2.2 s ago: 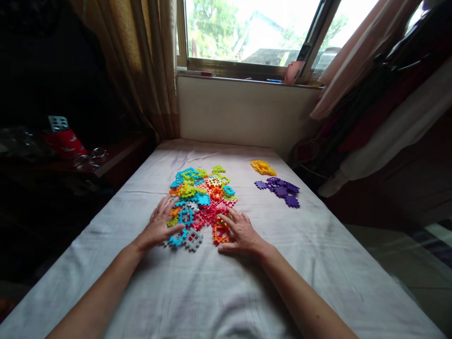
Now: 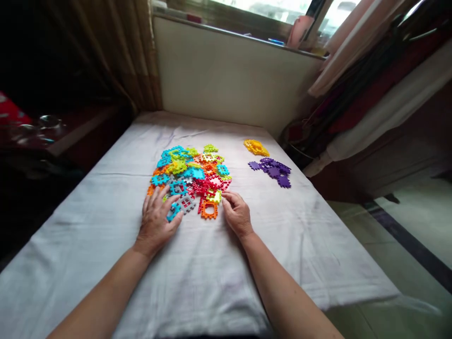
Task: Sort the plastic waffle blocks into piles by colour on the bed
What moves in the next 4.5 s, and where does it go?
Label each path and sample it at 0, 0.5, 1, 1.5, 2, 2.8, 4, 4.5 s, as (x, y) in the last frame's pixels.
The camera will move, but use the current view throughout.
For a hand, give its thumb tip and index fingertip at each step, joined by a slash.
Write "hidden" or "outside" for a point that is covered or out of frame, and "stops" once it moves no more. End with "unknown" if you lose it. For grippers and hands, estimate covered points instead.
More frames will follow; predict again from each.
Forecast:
orange waffle block with round hole: (209, 209) (206, 210) (204, 215) (194, 220) (180, 210) (179, 205) (172, 211) hidden
red waffle block: hidden hidden hidden hidden (204, 204) (202, 202) (245, 192) (249, 194)
grey square frame block: (186, 203) (186, 203) (186, 203) (186, 203) (186, 203) (190, 216) (182, 218) (184, 218)
left hand: (179, 212)/(179, 198) (184, 218)/(184, 213) (191, 226)/(196, 210) (190, 223)/(190, 221) (186, 219)/(181, 213) (186, 224)/(184, 214) (173, 216)/(180, 205) (183, 222)/(183, 211)
right hand: (223, 200)/(219, 197) (208, 219)/(209, 216) (209, 199)/(209, 191) (216, 193)/(218, 183) (238, 196)/(238, 191) (205, 216)/(205, 211) (245, 193)/(243, 189) (219, 189)/(216, 189)

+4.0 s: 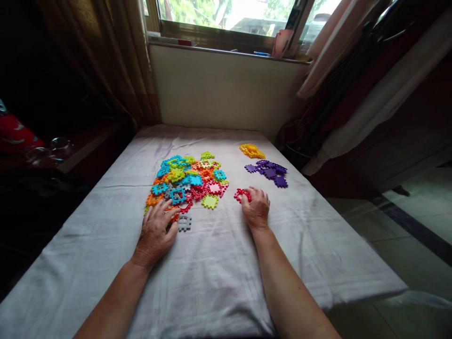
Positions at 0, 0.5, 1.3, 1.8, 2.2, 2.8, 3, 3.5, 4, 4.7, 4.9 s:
solid red square block: (214, 188) (216, 190) (244, 188) stops
red triangular block: (222, 189) (222, 189) (222, 189) (223, 187) (222, 191) (226, 190) (223, 192) (231, 186) (256, 191) stops
left hand: (175, 222)/(181, 211) (184, 227)/(184, 217) (181, 224)/(183, 217) stops
right hand: (244, 196)/(242, 192) (218, 194)/(216, 194) (242, 189)/(239, 187) (219, 196)/(218, 195) (223, 198)/(221, 198) (231, 196)/(224, 192) (228, 195)/(227, 190) (233, 191)/(233, 187) (256, 193)/(256, 194) (199, 198)/(198, 195) (201, 197)/(198, 196)

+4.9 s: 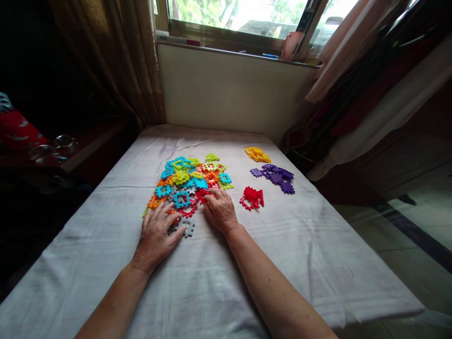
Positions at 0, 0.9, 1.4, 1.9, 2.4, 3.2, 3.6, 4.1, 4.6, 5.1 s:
red waffle block: (202, 195) (261, 196) (260, 201) (260, 201) hidden hidden hidden hidden hidden hidden
red open frame block: (189, 210) (189, 210) (189, 211) (200, 212) (268, 203) (264, 205) (264, 205) hidden hidden hidden
red waffle block: hidden hidden hidden hidden hidden (188, 200) (212, 196) (261, 199) stops
grey square frame block: (186, 228) (185, 227) (176, 225) (176, 225) (176, 225) (176, 225) (176, 225) (176, 225) (176, 225) hidden
grey square frame block: hidden hidden hidden hidden hidden hidden hidden (248, 209) (238, 205) (176, 227)
blue square frame block: (182, 199) (182, 199) (182, 199) (182, 199) (183, 200) (166, 205) stops
left hand: (182, 226)/(181, 218) (179, 226)/(177, 214) (171, 220)/(169, 211) (168, 219)/(166, 210) (190, 219)/(195, 206) (165, 201)/(167, 195) (144, 196)/(147, 193) (143, 196)/(145, 193) (149, 198)/(152, 195) (154, 199)/(158, 196)
right hand: (205, 201)/(203, 199) (261, 194)/(260, 188) (191, 217)/(188, 213) (206, 208)/(203, 209) (273, 196)/(271, 194) (188, 207)/(191, 203) (215, 194)/(213, 196) (271, 191)/(267, 191) (230, 213)/(228, 215) (207, 206)/(202, 205)

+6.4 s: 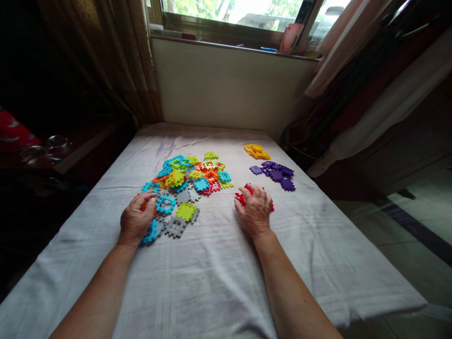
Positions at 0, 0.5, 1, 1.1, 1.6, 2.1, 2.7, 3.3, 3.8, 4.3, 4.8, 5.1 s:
red waffle block: hidden hidden hidden hidden (177, 185) (168, 188) (175, 186) (263, 191) (262, 194) hidden hidden hidden
red waffle block: hidden hidden hidden hidden hidden hidden hidden (206, 190) (206, 190) (213, 185) (254, 188) (256, 189)
solid lime green square block: (176, 178) (176, 178) (176, 178) (174, 179) (167, 184) (154, 201) stops
right hand: (238, 199)/(239, 193) (246, 198)/(244, 191) (183, 187)/(182, 177) (180, 188)/(180, 176) (169, 193)/(170, 176) (170, 193)/(169, 183) (179, 187)/(178, 188) (262, 186)/(259, 185) (206, 195)/(207, 186) (210, 185)/(214, 180) (253, 186)/(253, 186) (261, 192)/(257, 191)

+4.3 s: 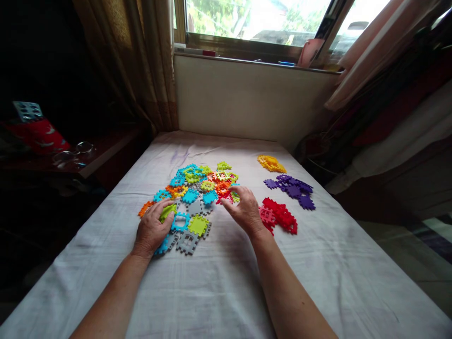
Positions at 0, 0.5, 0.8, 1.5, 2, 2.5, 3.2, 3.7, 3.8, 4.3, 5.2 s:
red waffle block: (227, 198) (271, 204) (272, 205) hidden hidden hidden hidden hidden hidden hidden hidden
red waffle block: hidden (226, 199) (226, 199) (225, 209) (236, 211) (283, 204) (282, 209) hidden hidden hidden hidden
red triangular block: hidden hidden hidden hidden hidden hidden (233, 183) (232, 181) (232, 184) (261, 194) hidden
pile of red waffle blocks: (279, 216) (279, 216) (279, 216) (279, 216) (279, 216) (279, 216) (279, 216) (279, 216) (279, 216) (279, 216) (296, 225)
orange square frame block: hidden (223, 189) (223, 189) (224, 193) (216, 215) stops
right hand: (224, 198)/(228, 192) (270, 202)/(269, 201) (278, 209)/(274, 207) (225, 213)/(224, 214) (237, 200)/(235, 204) (283, 196)/(280, 199) (213, 203)/(214, 198) (233, 185)/(233, 184) (234, 187)/(233, 184) (268, 202)/(263, 200) (270, 212)/(272, 211)

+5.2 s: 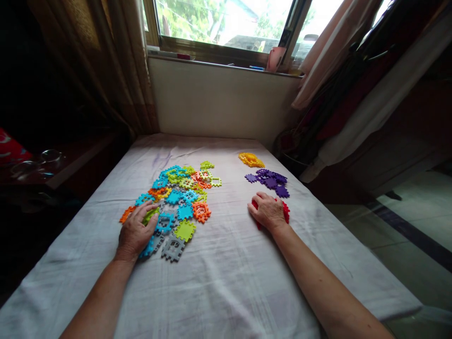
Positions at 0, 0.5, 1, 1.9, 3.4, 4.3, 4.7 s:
pile of red waffle blocks: (270, 212) (288, 212) (295, 212) (289, 211) stops
solid lime green square block: (185, 231) (185, 231) (185, 231) (182, 227) hidden (209, 209) (209, 209)
grey square frame block: (173, 249) (173, 249) (173, 249) (169, 242) (181, 220) (217, 195) (217, 194)
solid lime green square block: (150, 215) (150, 216) (149, 215) (149, 213) (165, 208) stops
left hand: (155, 214)/(156, 209) (155, 214)/(156, 209) (155, 214)/(156, 209) (151, 212)/(154, 207) (137, 208)/(139, 202) (149, 211)/(149, 206) (159, 215)/(157, 204)
right hand: (251, 204)/(253, 204) (270, 204)/(270, 203) (262, 206)/(261, 206) (176, 248)/(176, 218) (187, 224)/(185, 221) (225, 190)/(221, 196) (227, 191)/(224, 195)

